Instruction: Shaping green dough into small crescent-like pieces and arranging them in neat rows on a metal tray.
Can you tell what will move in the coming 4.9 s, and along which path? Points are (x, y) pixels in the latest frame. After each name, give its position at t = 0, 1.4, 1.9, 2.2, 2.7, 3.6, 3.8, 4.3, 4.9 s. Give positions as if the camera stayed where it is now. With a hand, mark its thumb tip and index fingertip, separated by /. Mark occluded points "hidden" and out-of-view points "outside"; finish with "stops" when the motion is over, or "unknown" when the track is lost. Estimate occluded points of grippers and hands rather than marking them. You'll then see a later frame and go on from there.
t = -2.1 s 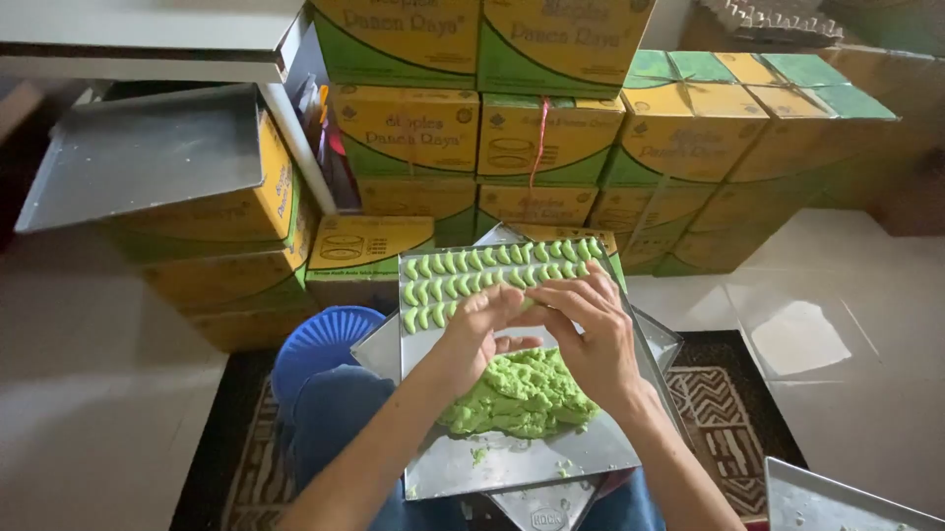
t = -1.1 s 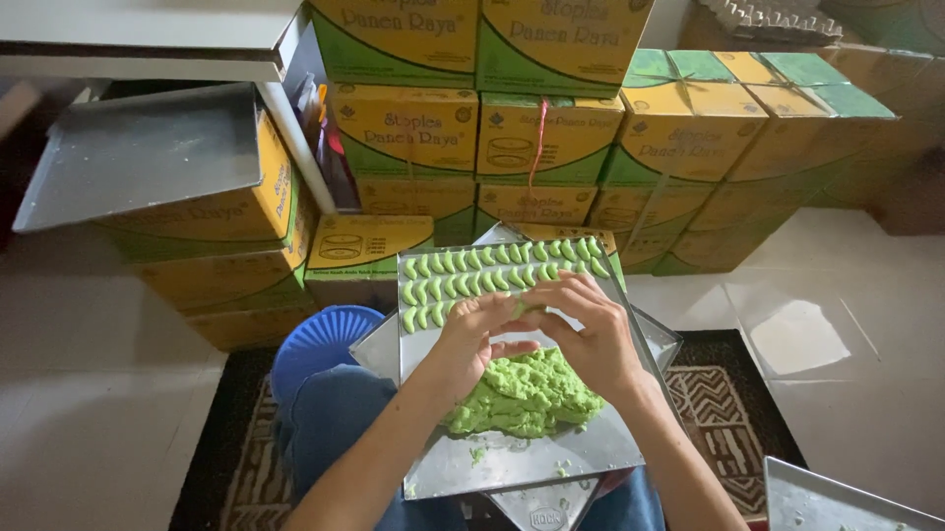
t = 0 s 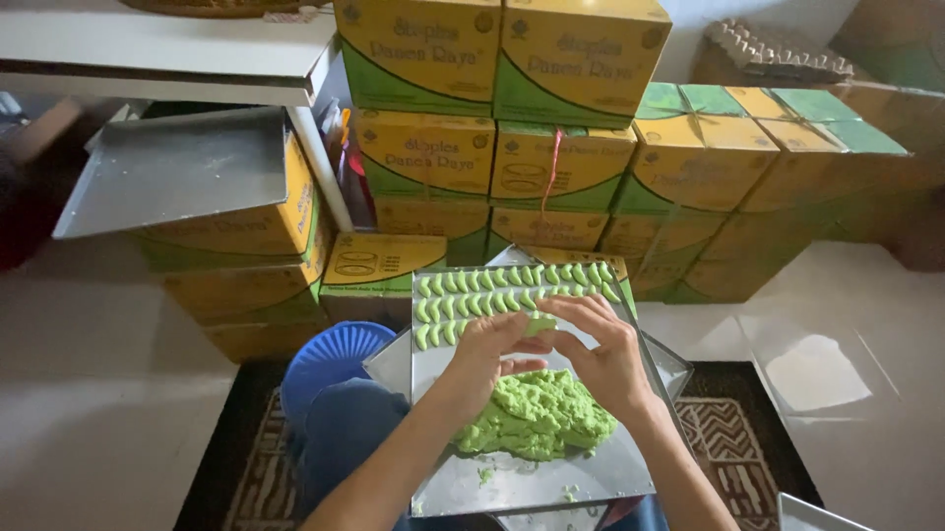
small green dough crescent: (540, 323) (562, 306) (566, 325) (573, 321) (568, 314) (521, 319) (525, 316) (525, 318) (567, 316)
left hand: (526, 311)/(546, 328) (512, 291)/(530, 291) (494, 277)/(503, 271) (488, 277)/(498, 270) (496, 284)/(504, 276) (523, 307)/(529, 302) (522, 305)/(530, 299) (522, 304)/(533, 302) (509, 299)/(516, 285)
right hand: (544, 332)/(541, 312) (571, 310)/(566, 297) (561, 322)/(553, 310) (565, 319)/(568, 310) (567, 320)/(567, 312) (538, 323)/(529, 316) (531, 324)/(529, 311) (537, 324)/(534, 321) (573, 322)/(573, 314)

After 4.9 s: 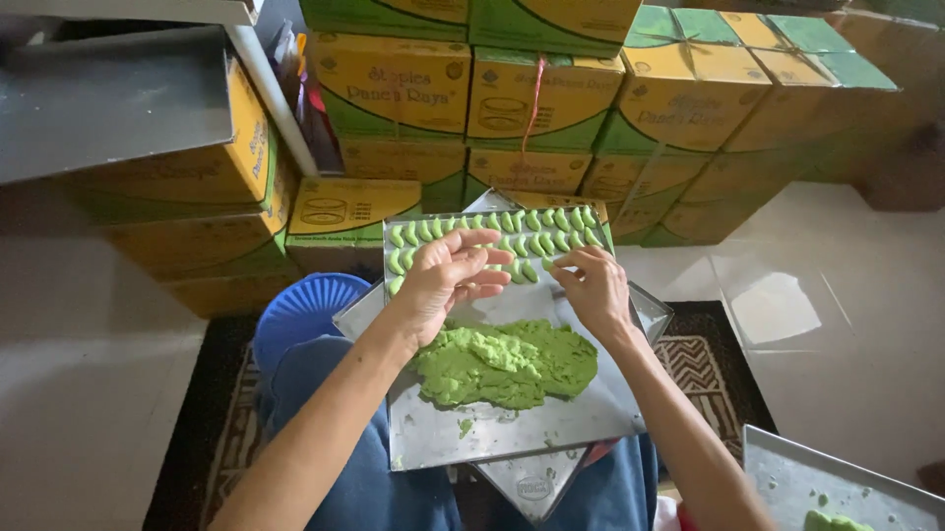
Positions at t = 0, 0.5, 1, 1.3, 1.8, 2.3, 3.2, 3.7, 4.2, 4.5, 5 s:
left hand: (488, 253)/(496, 237) (488, 251)/(497, 236) (481, 237)/(489, 221) (472, 234)/(481, 220) (467, 235)/(477, 220) (468, 246)/(480, 232) (511, 322)/(509, 306) (506, 316)/(520, 301) (498, 304)/(501, 295) (498, 305)/(502, 299) (502, 310)/(526, 295)
right hand: (555, 272)/(555, 264) (550, 278)/(551, 272) (553, 273)/(551, 269) (548, 276)/(547, 273) (537, 278)/(529, 271) (483, 362)/(471, 351) (508, 324)/(505, 294) (515, 317)/(503, 300) (528, 323)/(528, 313) (518, 343)/(512, 331) (517, 311)/(509, 302)

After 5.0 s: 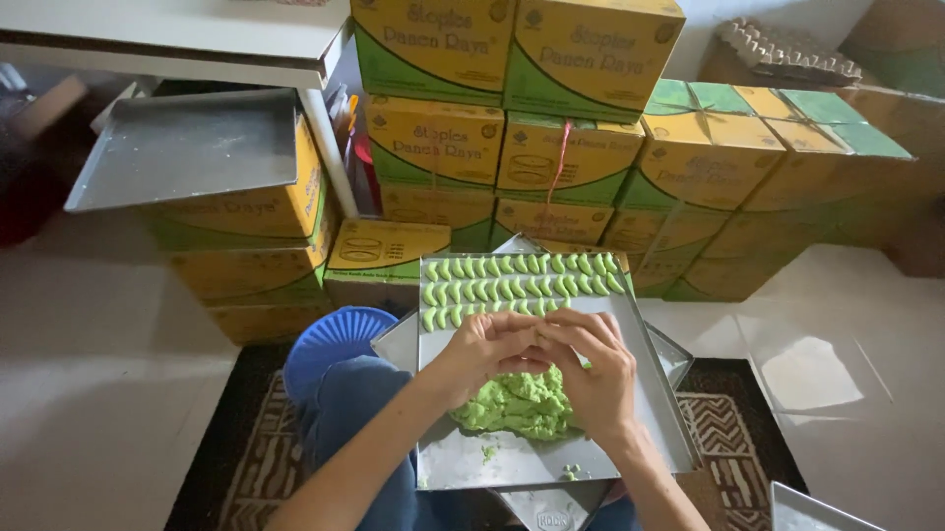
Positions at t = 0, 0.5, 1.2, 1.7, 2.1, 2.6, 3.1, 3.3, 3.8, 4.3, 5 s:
small green dough crescent: (536, 335) (536, 333) (532, 339) (533, 340) (533, 337) (533, 336) (536, 336) (538, 338) (539, 343) (543, 338) (509, 333)
left hand: (532, 336)/(553, 325) (536, 334)/(549, 336) (539, 340)/(550, 338) (542, 346)/(557, 337) (530, 329)/(541, 325) (530, 329)/(537, 328) (528, 329)/(552, 339) (532, 329)/(539, 339) (532, 329)/(541, 344) (540, 329)/(550, 340) (494, 268)/(552, 271)
right hand: (545, 338)/(538, 329) (545, 343)/(540, 330) (533, 347)/(534, 335) (539, 348)/(534, 330) (560, 351)/(558, 347) (538, 380)/(540, 378) (548, 341)/(540, 328) (546, 343)/(541, 323) (532, 356)/(539, 324) (537, 348)/(551, 309) (513, 348)/(511, 319)

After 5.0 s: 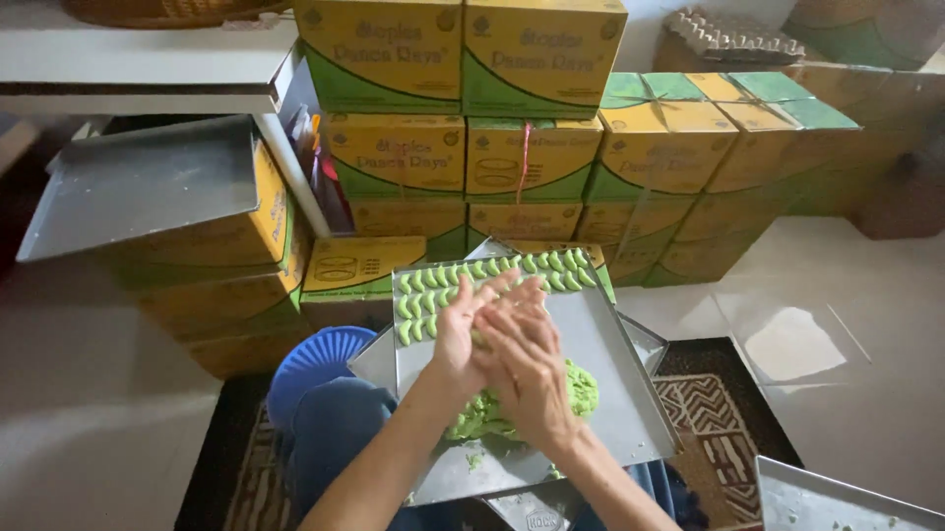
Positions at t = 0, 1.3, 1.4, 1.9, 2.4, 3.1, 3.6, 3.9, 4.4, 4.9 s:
small green dough crescent: (481, 336) (481, 347) (474, 359) (468, 348) (498, 328) (519, 316) (543, 292) (575, 291) (568, 292) (568, 296)
left hand: (461, 274)/(519, 271) (442, 279)/(507, 266) (424, 272)/(483, 254) (441, 281)/(508, 271) (473, 284)/(513, 286) (512, 312)/(521, 312) (507, 295)/(522, 295) (510, 256)/(521, 248) (484, 251)/(493, 243) (473, 251)/(482, 242)
right hand: (485, 351)/(480, 322) (479, 398)/(469, 334) (481, 410)/(460, 354) (486, 387)/(466, 329) (506, 332)/(505, 320) (529, 318)/(532, 307) (554, 295)/(553, 286) (587, 294)/(580, 284) (556, 296)/(554, 283) (558, 312)/(564, 303)

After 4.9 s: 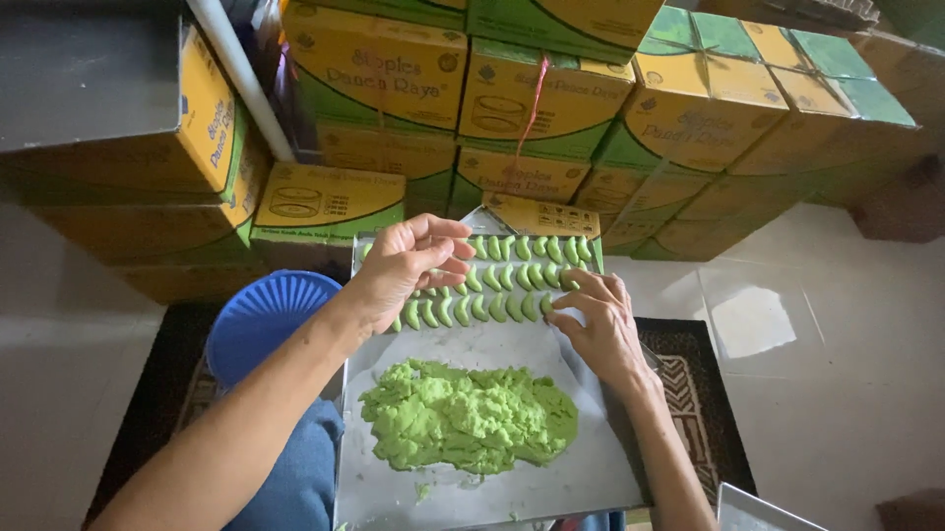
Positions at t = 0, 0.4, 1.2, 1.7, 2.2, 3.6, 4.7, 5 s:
small green dough crescent: (563, 307) (559, 308) (541, 318) stops
small green dough piece: hidden hidden hidden hidden hidden (501, 400) (526, 366) (531, 371)
left hand: (454, 245)/(467, 233) (411, 216)/(423, 201) (355, 264)/(355, 231) (353, 247)/(347, 221) (366, 232)/(370, 204) (481, 320)/(505, 318) (528, 367)/(542, 360) (537, 377)/(543, 366)
right hand: (546, 317)/(555, 307) (546, 320)/(552, 309) (609, 303)/(603, 276) (608, 298)/(601, 275) (489, 443)/(482, 395) (503, 400)/(492, 390) (528, 373)/(529, 356) (534, 378)/(530, 364)

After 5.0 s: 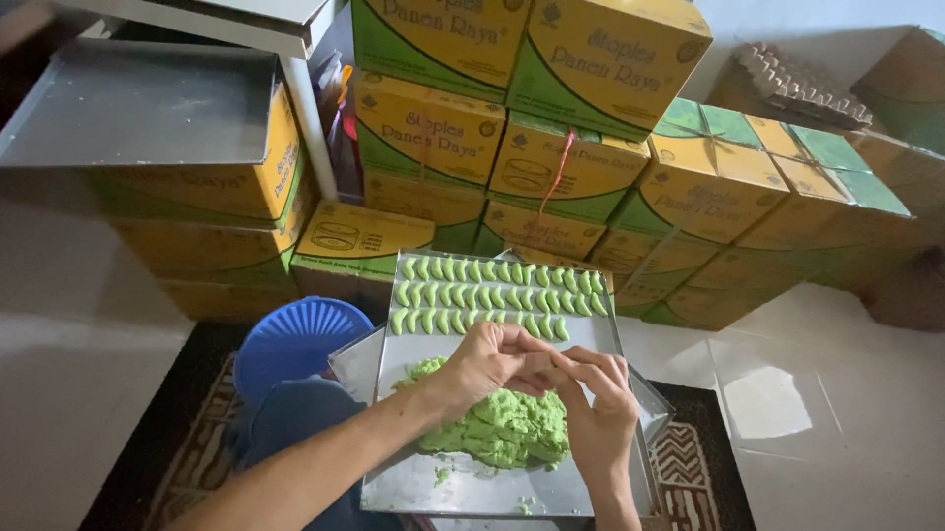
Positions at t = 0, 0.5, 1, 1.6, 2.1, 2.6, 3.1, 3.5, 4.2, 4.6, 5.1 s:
small green dough piece: (551, 364) (552, 360) (538, 348) (533, 344) (538, 361) (545, 359) (541, 362) (545, 362) (491, 359) hidden hidden
left hand: (556, 365)/(562, 360) (552, 359)/(562, 362) (539, 341)/(536, 342) (536, 332)/(546, 335) (544, 349)/(560, 344) (545, 353)/(557, 367) (544, 350)/(556, 362) (545, 347)/(543, 363) (481, 283)/(539, 296) (477, 277)/(539, 292) (467, 272)/(531, 286)
right hand: (552, 373)/(550, 359) (547, 364)/(544, 360) (557, 379)/(551, 364) (523, 417)/(519, 423) (555, 364)/(546, 349) (546, 368)/(544, 357) (543, 364)/(548, 343) (539, 369)/(551, 345) (483, 405)/(491, 332) (470, 435)/(484, 342) (465, 455)/(472, 356)

